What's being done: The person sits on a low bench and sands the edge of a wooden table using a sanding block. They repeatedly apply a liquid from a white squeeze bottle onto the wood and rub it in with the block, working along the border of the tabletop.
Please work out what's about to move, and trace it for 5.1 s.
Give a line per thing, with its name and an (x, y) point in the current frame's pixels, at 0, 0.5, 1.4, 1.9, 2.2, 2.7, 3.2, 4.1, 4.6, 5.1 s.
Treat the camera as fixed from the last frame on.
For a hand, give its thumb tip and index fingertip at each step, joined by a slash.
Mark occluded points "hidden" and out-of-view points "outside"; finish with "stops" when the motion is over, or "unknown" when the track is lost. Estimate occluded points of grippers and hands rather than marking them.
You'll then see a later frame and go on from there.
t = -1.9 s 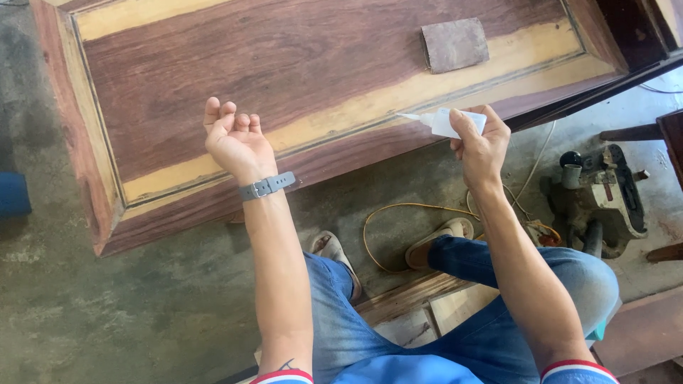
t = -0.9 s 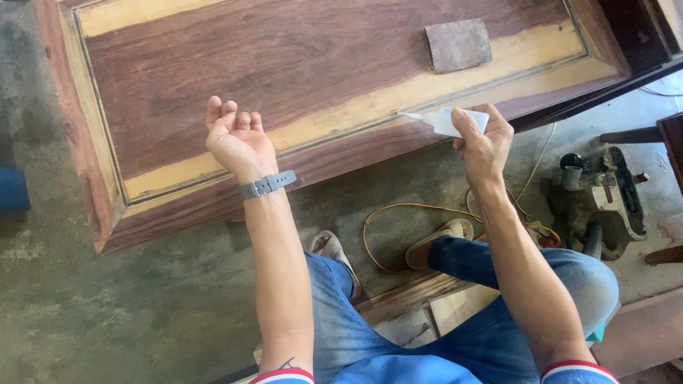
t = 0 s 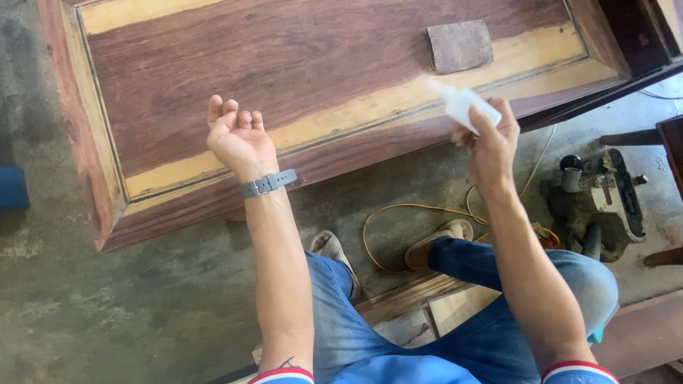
white squeeze bottle: (470, 108) (349, 82) (275, 91) stops
brown sanding block: (460, 46) (460, 46) (495, 51) (474, 107) (473, 103) (431, 134) (421, 125) (421, 120) (410, 100) (418, 117)
left hand: (235, 115)/(216, 99) (370, 99)/(357, 71) (297, 99)/(268, 86) (262, 137)/(239, 110) (428, 181)/(425, 175) (373, 145)/(382, 145) (371, 151)/(379, 150) (375, 148)/(382, 146) stops
right hand: (471, 106)/(470, 106) (346, 107)/(371, 82) (503, 54)/(496, 50) (472, 116)/(457, 98) (470, 121)/(456, 93) (416, 150)/(408, 134) (410, 139)/(412, 130) (419, 146)/(397, 132) (413, 119)/(387, 102) (417, 143)/(395, 125)

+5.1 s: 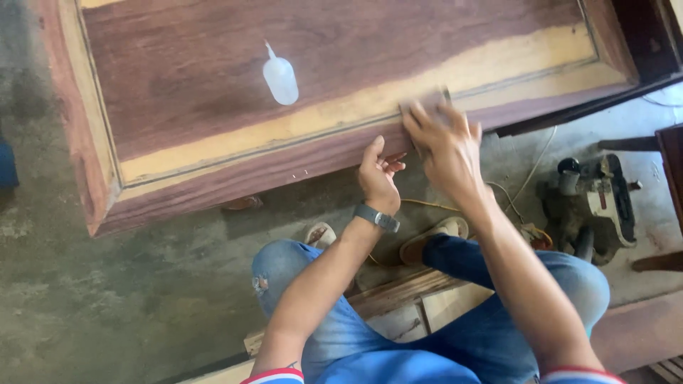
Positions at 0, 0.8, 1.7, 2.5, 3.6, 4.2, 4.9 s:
brown sanding block: (426, 115) (422, 122) (374, 118) (362, 108) (355, 99) (355, 99) (357, 94)
left hand: (381, 142)/(387, 141) (381, 149)/(406, 160) (402, 134)/(409, 127) (373, 124)/(384, 119) (388, 109)/(388, 111) (390, 107)/(391, 112) (392, 102)/(392, 105)
right hand: (422, 142)/(401, 122) (420, 151)/(399, 132) (515, 178)/(506, 154) (553, 180)/(543, 161) (547, 183)/(538, 160) stops

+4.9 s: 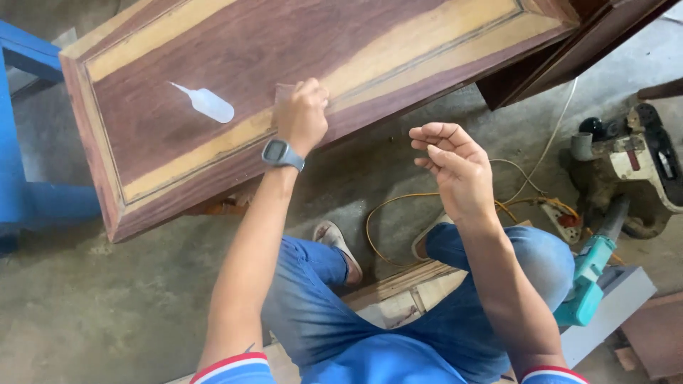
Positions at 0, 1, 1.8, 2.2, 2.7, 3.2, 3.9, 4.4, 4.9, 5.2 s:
brown sanding block: (289, 100) hidden hidden hidden (308, 183) (326, 132) (310, 125) (299, 112) (299, 135) (309, 137)
left hand: (323, 100)/(326, 104) (374, 175)/(382, 174) (388, 199)/(388, 203) (348, 192)/(351, 190) (283, 177)/(280, 175) (275, 147)/(297, 147) (245, 115)/(194, 91) (241, 109)/(219, 100) (240, 109)/(213, 99) (238, 107)/(213, 100)
right hand: (432, 151)/(426, 129) (411, 82)/(423, 50) (344, 122)/(350, 83) (396, 86)/(390, 60) (326, 173)/(310, 140) (318, 150)/(303, 136) (324, 144)/(290, 125) (316, 139)/(281, 113) (317, 162)/(280, 139) (335, 166)/(292, 139)

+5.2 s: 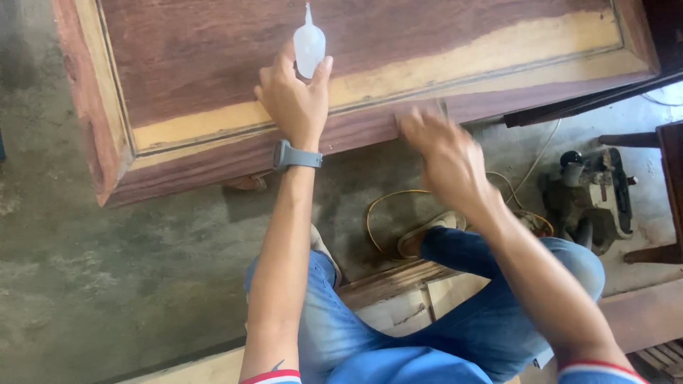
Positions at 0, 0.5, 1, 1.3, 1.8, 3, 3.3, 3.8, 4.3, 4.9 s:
white squeeze bottle: (309, 49) (308, 53) (311, 52) (311, 53) (309, 52) (314, 48) (334, 59) (343, 98) (363, 95) (361, 94)
brown sanding block: (423, 118) (424, 94) (440, 77) (431, 85) (408, 96) (402, 114) (427, 75) (515, 43) (513, 42) (515, 36)
left hand: (328, 59)/(299, 41) (328, 63)/(298, 45) (331, 62)/(302, 42) (331, 62)/(302, 44) (329, 62)/(303, 45) (330, 57)/(306, 37) (343, 73)/(318, 40) (343, 114)/(342, 81) (361, 109)/(351, 90) (360, 106)/(348, 91)
right hand: (445, 157)/(401, 116) (421, 120)/(398, 85) (443, 107)/(416, 59) (417, 110)/(409, 70) (408, 125)/(384, 84) (402, 148)/(381, 110) (423, 98)/(419, 53) (512, 59)/(500, 13) (510, 69)/(493, 28) (514, 60)/(502, 12)

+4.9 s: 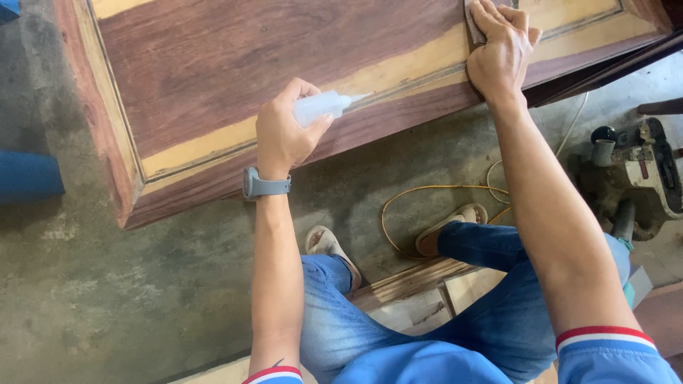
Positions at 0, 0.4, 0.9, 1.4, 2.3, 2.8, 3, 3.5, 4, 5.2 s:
white squeeze bottle: (319, 108) (319, 109) (319, 109) (320, 109) (301, 93) (255, 80) (268, 77) (270, 81) (279, 82) (283, 81)
brown sanding block: (489, 21) (489, 23) (490, 24) (490, 24) (485, 55) (413, 122) (400, 103) (401, 120) (394, 79) (405, 90)
left hand: (330, 117)/(317, 104) (330, 118)/(318, 104) (333, 117)/(319, 104) (331, 118)/(318, 105) (312, 97)/(297, 87) (266, 88)/(248, 80) (282, 85)/(255, 80) (284, 88)/(260, 81) (294, 91)/(270, 73) (351, 134)/(359, 136)
right hand: (492, 46)/outside (491, 47)/outside (492, 50)/outside (490, 48)/outside (480, 70)/(463, 26) (416, 158)/(388, 116) (404, 139)/(375, 95) (407, 158)/(378, 120) (402, 104)/(368, 66) (413, 105)/(377, 87)

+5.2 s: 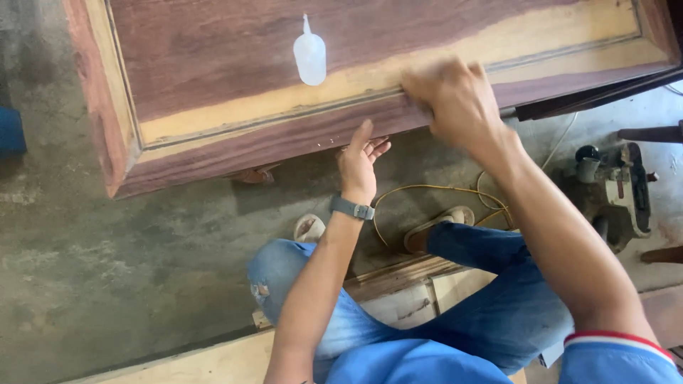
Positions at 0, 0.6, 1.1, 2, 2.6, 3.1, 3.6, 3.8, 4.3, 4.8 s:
white squeeze bottle: (309, 59) (309, 59) (309, 59) (309, 59) (309, 59) (309, 59) (309, 59) (309, 59) (311, 56) (302, 95)
brown sanding block: (432, 85) (429, 101) (432, 119) (434, 116) (433, 119) (427, 94) (431, 117) (430, 90) (457, 92) (457, 94)
left hand: (370, 125)/(374, 128) (370, 123)/(376, 126) (370, 126)/(374, 128) (370, 123)/(372, 124) (368, 125)/(372, 126) (369, 123)/(369, 122) (367, 124)/(385, 130) (377, 140)/(401, 164) (327, 80)/(297, 29) (313, 111)/(303, 70)
right hand: (437, 102)/(403, 79) (433, 123)/(402, 90) (430, 149)/(405, 124) (427, 145)/(406, 120) (436, 151)/(413, 120) (432, 118)/(399, 91) (434, 137)/(410, 115) (435, 110)/(400, 82) (455, 121)/(432, 76) (428, 122)/(435, 74)

